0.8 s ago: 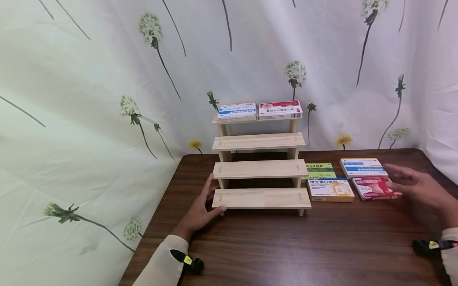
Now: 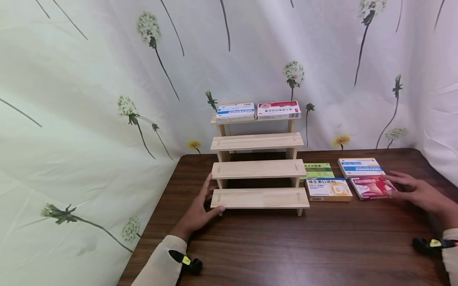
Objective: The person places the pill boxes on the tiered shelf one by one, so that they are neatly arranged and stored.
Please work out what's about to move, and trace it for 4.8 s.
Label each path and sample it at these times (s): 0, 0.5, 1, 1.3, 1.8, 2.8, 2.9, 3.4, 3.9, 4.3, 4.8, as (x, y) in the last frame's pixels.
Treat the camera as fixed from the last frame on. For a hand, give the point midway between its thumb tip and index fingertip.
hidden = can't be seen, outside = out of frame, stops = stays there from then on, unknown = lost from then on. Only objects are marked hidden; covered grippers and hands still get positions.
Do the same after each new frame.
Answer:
red pill box: (372, 188) (372, 188) (374, 189) (376, 189) (376, 190) (378, 185) (377, 183) (378, 177) (377, 166) (376, 152) (359, 138)
right hand: (375, 181) (375, 183) (377, 186) (378, 189) (381, 191) (380, 188) (379, 187) (380, 181) (379, 169) (380, 154) (364, 140)

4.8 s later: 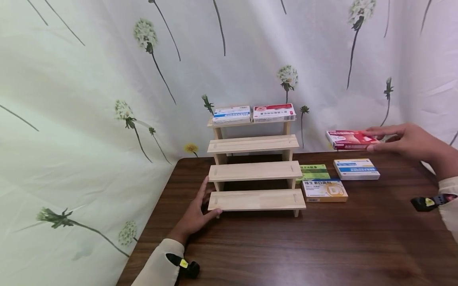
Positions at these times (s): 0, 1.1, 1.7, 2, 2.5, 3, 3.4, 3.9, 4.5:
red pill box: (352, 139) (308, 133) (294, 135) (288, 133) (276, 134) (264, 138) (254, 140) (243, 143) (233, 142)
right hand: (358, 140) (310, 134) (296, 135) (290, 134) (279, 136) (265, 140) (255, 142) (243, 144) (233, 145)

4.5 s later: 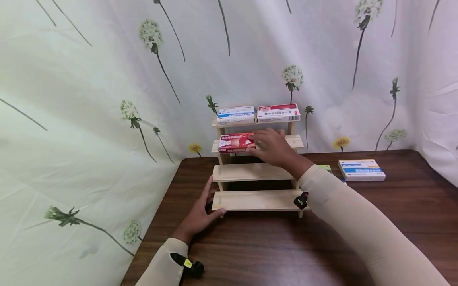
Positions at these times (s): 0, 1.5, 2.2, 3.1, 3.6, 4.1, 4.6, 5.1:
right hand: (237, 145) (233, 145) (232, 144) (232, 144) (237, 144) (246, 147) (257, 153) (268, 154)

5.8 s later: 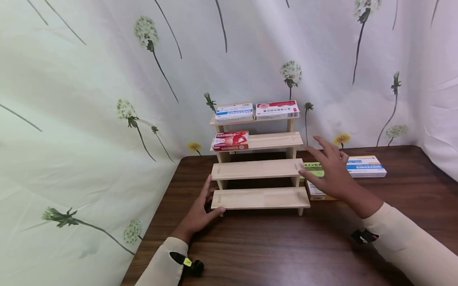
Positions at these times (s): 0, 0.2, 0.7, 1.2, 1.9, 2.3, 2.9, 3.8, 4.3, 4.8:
right hand: (292, 160) (297, 161) (311, 167) (319, 175) (325, 177) (325, 182) (325, 187) stops

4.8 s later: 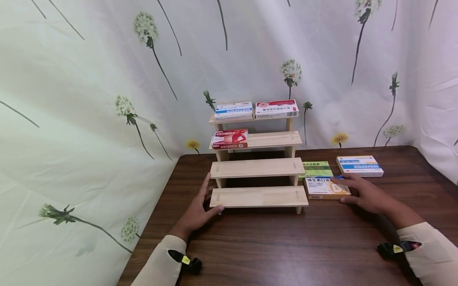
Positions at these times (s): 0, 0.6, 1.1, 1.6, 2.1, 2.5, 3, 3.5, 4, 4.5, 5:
white and orange vitamin D box: (328, 188) (328, 187) (328, 186) (329, 184) (331, 179) (333, 175) (335, 169) (338, 163) (340, 155) (339, 146) (333, 137)
right hand: (325, 189) (326, 188) (326, 187) (327, 185) (329, 182) (332, 177) (335, 172) (337, 164) (339, 156) (339, 147) (334, 137)

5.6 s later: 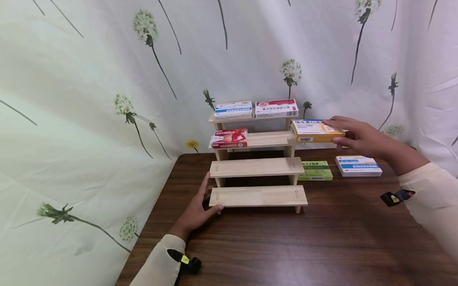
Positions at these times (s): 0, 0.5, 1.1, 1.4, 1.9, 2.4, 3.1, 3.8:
white and orange vitamin D box: (318, 130) (307, 132) (294, 134) (288, 135) (283, 135) (279, 135) stops
right hand: (317, 132) (306, 133) (293, 134) (287, 135) (282, 135) (279, 136) stops

